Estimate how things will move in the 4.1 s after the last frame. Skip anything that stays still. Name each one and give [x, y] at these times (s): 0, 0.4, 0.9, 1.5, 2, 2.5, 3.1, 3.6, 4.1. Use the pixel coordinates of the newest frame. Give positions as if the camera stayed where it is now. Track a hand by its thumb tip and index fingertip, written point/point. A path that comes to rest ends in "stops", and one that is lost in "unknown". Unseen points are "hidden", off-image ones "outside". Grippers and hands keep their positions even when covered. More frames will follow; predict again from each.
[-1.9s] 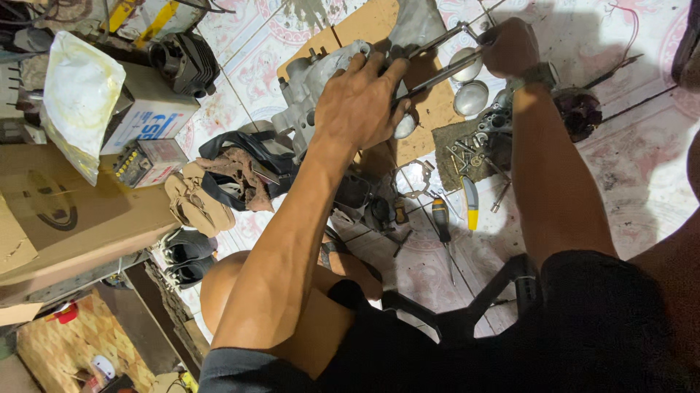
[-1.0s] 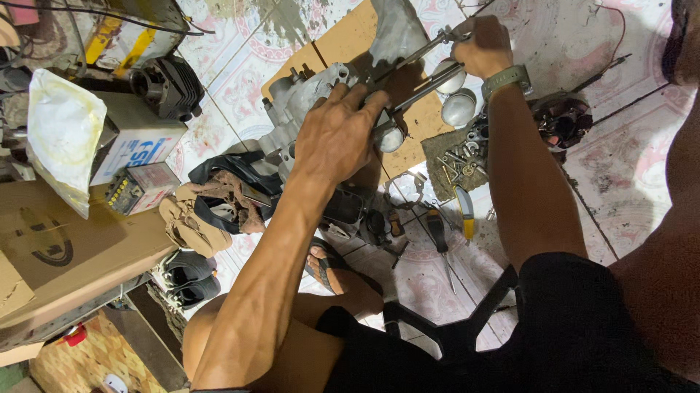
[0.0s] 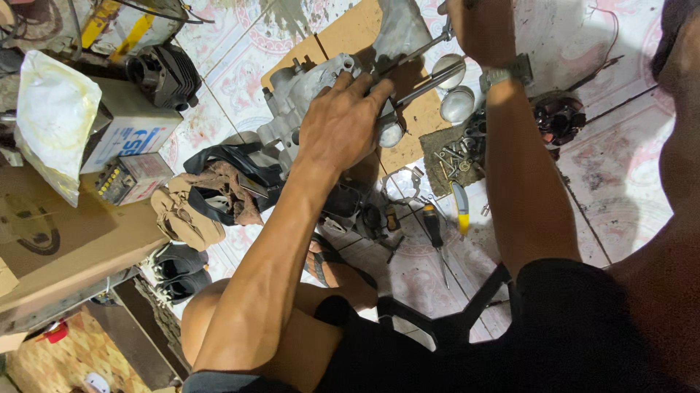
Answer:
metal wrench: [451, 15] [476, 36] [465, 51] [464, 38] [467, 38] [472, 38] [477, 38] [472, 50] [466, 45]
right hand: outside/[450, 9] [484, 36]/[486, 46] [471, 62]/[474, 61] [466, 47]/[463, 41] unknown

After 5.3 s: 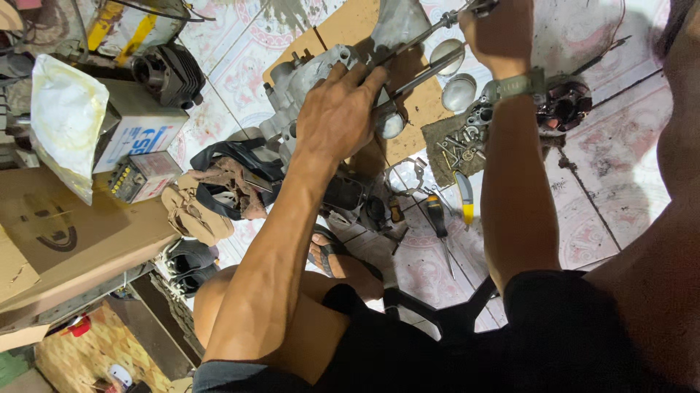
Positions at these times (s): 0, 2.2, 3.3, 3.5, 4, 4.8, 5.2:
metal wrench: [470, 11] [461, 15] [465, 36] [463, 29] [470, 26] [483, 20] [462, 17]
right hand: [467, 13]/[479, 5] [456, 10]/outside [469, 39]/[468, 37] [463, 38]/[465, 32] [463, 42]/[439, 16] [488, 5]/[479, 11] [439, 11]/outside

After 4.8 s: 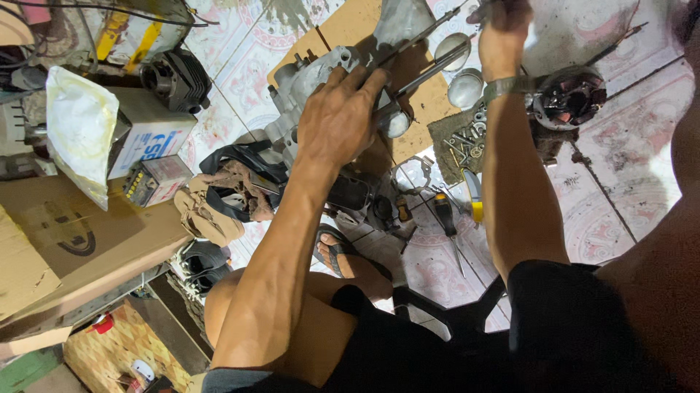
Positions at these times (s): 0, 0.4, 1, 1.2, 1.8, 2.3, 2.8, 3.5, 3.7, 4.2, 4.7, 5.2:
gray engine crankcase: [326, 97] [324, 97] [324, 96] [324, 97] [325, 97] [324, 97] [323, 98] [323, 96] [323, 99] [322, 103] [324, 102] [334, 123]
metal wrench: [487, 11] [464, 9] [464, 9] [465, 9] [467, 11] [463, 16] [462, 17] [478, 20] [482, 21] [507, 66] [449, 137] hidden
left hand: [356, 113]/[379, 75] [355, 110]/[378, 76] [355, 111]/[378, 76] [354, 112]/[377, 77] [355, 118]/[378, 76] [358, 112]/[379, 74] [355, 110]/[378, 75] [358, 114]/[378, 76] [358, 109]/[378, 76] [358, 104]/[377, 73] [360, 106]/[374, 77] [355, 122]/[332, 78]
right hand: outside/[483, 1] [440, 4]/outside [440, 8]/[457, 25] [438, 5]/[457, 6] [440, 1]/[452, 4] [443, 13]/[457, 19] [447, 23]/[453, 27] [453, 20]/[463, 15] [459, 34]/[456, 31] [478, 80]/[479, 88] [440, 153]/[457, 151] [447, 156]/[455, 158]

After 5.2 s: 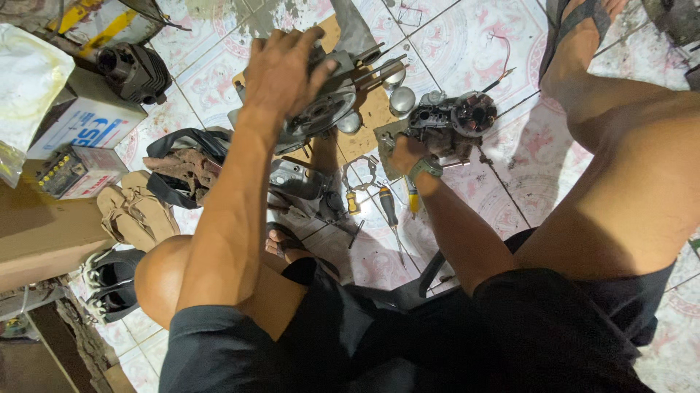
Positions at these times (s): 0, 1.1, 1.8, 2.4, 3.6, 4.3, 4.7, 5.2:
gray engine crankcase: [306, 96] [293, 104] stops
metal wrench: hidden hidden hidden hidden [309, 179] [313, 174] [312, 207] [262, 194]
black and yellow screwdriver: [390, 216] [390, 216] [390, 216] [390, 216] [354, 198] [353, 214] [346, 227] [375, 204]
left hand: [336, 63]/[319, 32] [241, 143]/[226, 125] [247, 140]/[233, 125] [246, 144]/[233, 128] [320, 178]/[318, 171] [320, 172]/[319, 172] [295, 199]/[304, 197] [262, 188]/[266, 193]
right hand: [392, 152]/[398, 156] [396, 190]/[396, 187] [377, 197]/[368, 197] [382, 215]/[380, 216] [344, 208]/[342, 200] [343, 215]/[351, 205] [332, 232]/[339, 219] [361, 210]/[367, 212]

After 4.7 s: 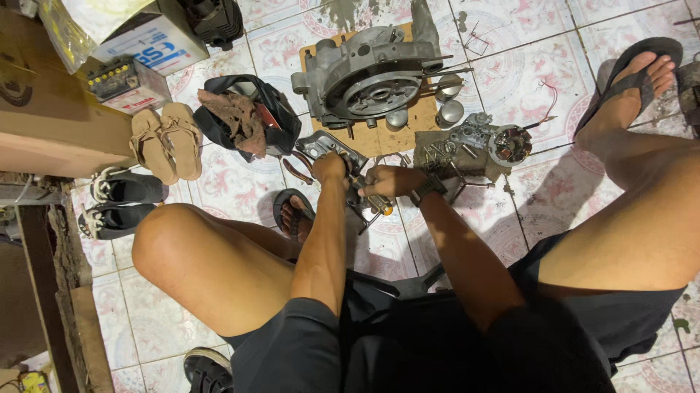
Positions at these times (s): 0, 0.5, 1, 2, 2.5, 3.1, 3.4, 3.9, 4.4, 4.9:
metal wrench: [348, 171] [297, 153] [352, 161] [358, 164] [352, 157] [340, 149] [340, 149] [344, 142] stops
black and yellow screwdriver: [374, 199] [403, 190] [383, 165] [384, 168] [380, 170] [376, 178] [377, 172] [379, 179] [380, 186] [397, 184]
left hand: [337, 158]/[342, 162] [299, 147]/[300, 154] [357, 159]/[359, 166] [360, 165]/[359, 168] [352, 140]/[345, 130] [338, 132]/[342, 141] [339, 135]/[341, 146] [352, 134]/[356, 145] [352, 138]/[354, 150] [360, 149]/[356, 156]
right hand: [362, 197]/[369, 191] [390, 190]/[393, 195] [377, 167]/[372, 163] [377, 175]/[375, 172] [374, 167]/[369, 170] [370, 168]/[364, 171] [370, 170]/[365, 167] [371, 171]/[368, 172] [371, 175]/[367, 173] [389, 186]/[393, 180]

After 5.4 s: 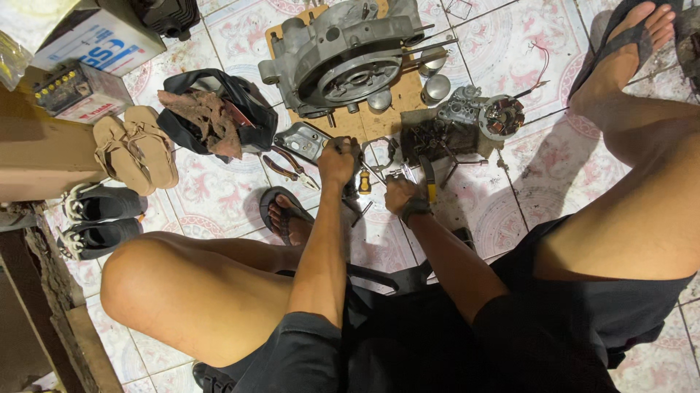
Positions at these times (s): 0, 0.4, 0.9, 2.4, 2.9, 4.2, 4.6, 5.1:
left hand: [346, 140]/[344, 142] [349, 140]/[347, 140] [354, 138]/[351, 138] [353, 138]/[348, 138] [355, 136]/[350, 136] [362, 135]/[358, 137] [360, 136]/[356, 137] [372, 133]/[368, 132]
right hand: [386, 196]/[390, 185] [405, 150]/[413, 152] [425, 134]/[422, 142] [392, 179]/[394, 171] [398, 160]/[407, 155] [434, 128]/[449, 123] [453, 119]/[472, 107] [462, 126]/[475, 107]

